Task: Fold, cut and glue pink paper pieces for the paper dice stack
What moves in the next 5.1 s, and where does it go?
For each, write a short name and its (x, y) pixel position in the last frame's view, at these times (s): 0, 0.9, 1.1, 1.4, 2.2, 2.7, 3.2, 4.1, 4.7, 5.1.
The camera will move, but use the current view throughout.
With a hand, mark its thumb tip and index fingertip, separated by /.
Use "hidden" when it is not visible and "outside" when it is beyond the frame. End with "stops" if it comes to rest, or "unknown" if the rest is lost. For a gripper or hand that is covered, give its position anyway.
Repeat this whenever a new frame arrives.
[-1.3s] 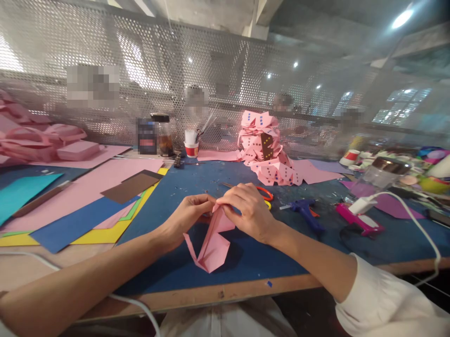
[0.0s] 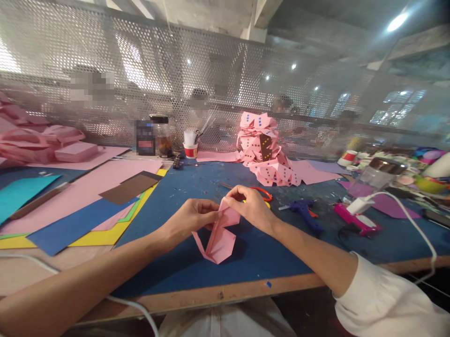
left hand: (229, 216)/(227, 217) (229, 217)/(224, 223) (229, 218)/(224, 223) (230, 219)/(221, 225) (231, 216)/(221, 225) (228, 214)/(220, 222) (229, 217)/(218, 227) (229, 216)/(222, 223) stops
right hand: (225, 198)/(227, 201) (223, 199)/(231, 210) (223, 199)/(231, 213) (222, 203)/(231, 213) (223, 198)/(241, 208) (225, 196)/(241, 207) (222, 200)/(232, 209) (225, 196)/(237, 210) (221, 203)/(235, 208) (225, 198)/(239, 208)

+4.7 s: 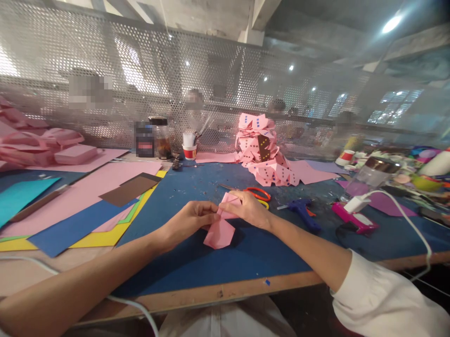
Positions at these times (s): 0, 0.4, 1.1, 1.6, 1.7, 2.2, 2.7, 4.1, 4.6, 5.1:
pink paper glasses cutout: (221, 223) (221, 223) (221, 223) (222, 216) (223, 213) (223, 212) (221, 206) (250, 218) (234, 186) (227, 192)
left hand: (228, 216)/(224, 221) (228, 217)/(223, 222) (225, 216)/(224, 221) (223, 215)/(222, 218) (223, 214)/(222, 218) (222, 215)/(224, 215) (220, 209)/(221, 210) (224, 214)/(228, 207) (217, 199)/(215, 203) (209, 193)/(210, 195)
right hand: (220, 204)/(234, 208) (224, 198)/(237, 207) (227, 192)/(239, 204) (232, 186)/(240, 199) (233, 184)/(242, 198) (234, 183)/(238, 197) (238, 189)/(227, 183) (220, 205)/(217, 216) (228, 191)/(223, 201) (248, 170)/(239, 173)

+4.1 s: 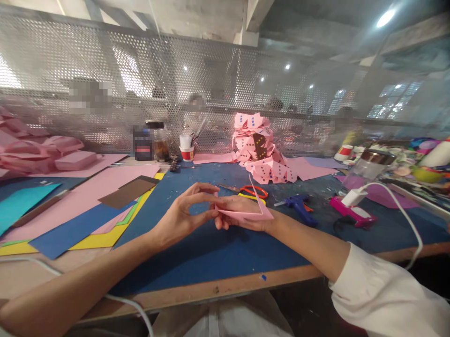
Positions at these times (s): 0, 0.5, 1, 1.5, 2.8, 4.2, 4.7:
pink paper glasses cutout: (245, 214) (228, 184) (222, 190) (216, 189) (205, 204) (200, 207) (199, 198)
left hand: (218, 211)/(223, 204) (211, 197)/(210, 201) (204, 192)/(205, 194) (198, 187)/(199, 186) (195, 184)/(197, 184) (217, 201)/(218, 201) (214, 197)/(214, 199)
right hand: (214, 202)/(212, 214) (222, 189)/(218, 200) (242, 167)/(233, 171) (236, 173)/(230, 177) (218, 194)/(219, 190) (218, 193)/(220, 197) (218, 198)/(216, 196)

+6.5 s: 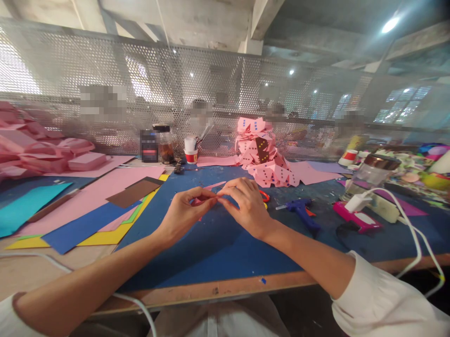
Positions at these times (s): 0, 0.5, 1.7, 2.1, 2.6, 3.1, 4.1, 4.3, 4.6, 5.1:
right hand: (220, 198)/(219, 195) (219, 200)/(218, 197) (219, 200)/(219, 198) (219, 200)/(219, 197) (218, 202)/(219, 199) (219, 203)/(219, 203) stops

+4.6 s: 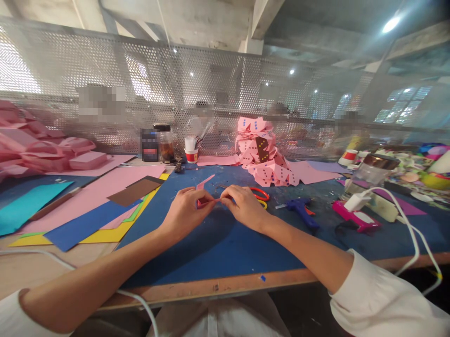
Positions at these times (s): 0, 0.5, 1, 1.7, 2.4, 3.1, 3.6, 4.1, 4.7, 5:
pink paper glasses cutout: (202, 201) (203, 202) (202, 202) (202, 202) (203, 202) (204, 203) (204, 202) (209, 206) stops
left hand: (215, 201)/(213, 206) (215, 202)/(214, 207) (215, 201)/(214, 206) (215, 202)/(214, 206) (215, 202)/(214, 206) (216, 204)/(215, 208) (216, 201)/(216, 206) (206, 188)/(210, 190) (206, 196)/(220, 185) (206, 196)/(213, 191)
right hand: (221, 200)/(223, 203) (219, 200)/(222, 204) (219, 200)/(221, 203) (218, 200)/(223, 204) (219, 200)/(224, 206) (218, 202)/(220, 206) (219, 198)/(223, 206) (224, 193)/(221, 201) (231, 187)/(227, 193) (233, 188)/(229, 190)

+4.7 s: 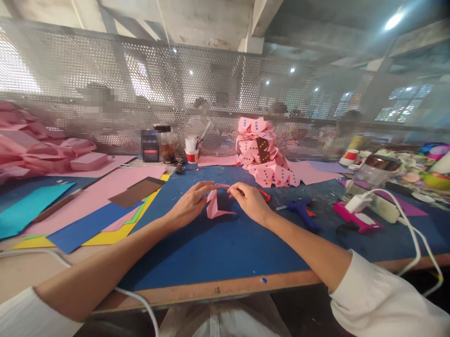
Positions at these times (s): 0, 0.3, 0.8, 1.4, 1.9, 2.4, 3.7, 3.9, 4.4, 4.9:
pink paper glasses cutout: (212, 205) (211, 206) (210, 206) (210, 200) (208, 200) (206, 218) (200, 235) (199, 235) (199, 239) (199, 239)
left hand: (207, 197)/(221, 187) (207, 198)/(214, 192) (208, 197)/(211, 192) (200, 182)/(199, 181) (202, 184)/(200, 185) (205, 192)/(205, 191) (217, 201)/(214, 203) stops
right hand: (231, 189)/(228, 194) (234, 189)/(230, 192) (212, 219)/(220, 212) (226, 203)/(227, 206) (229, 200)/(229, 203) (226, 195)/(227, 194) (221, 197)/(220, 200) stops

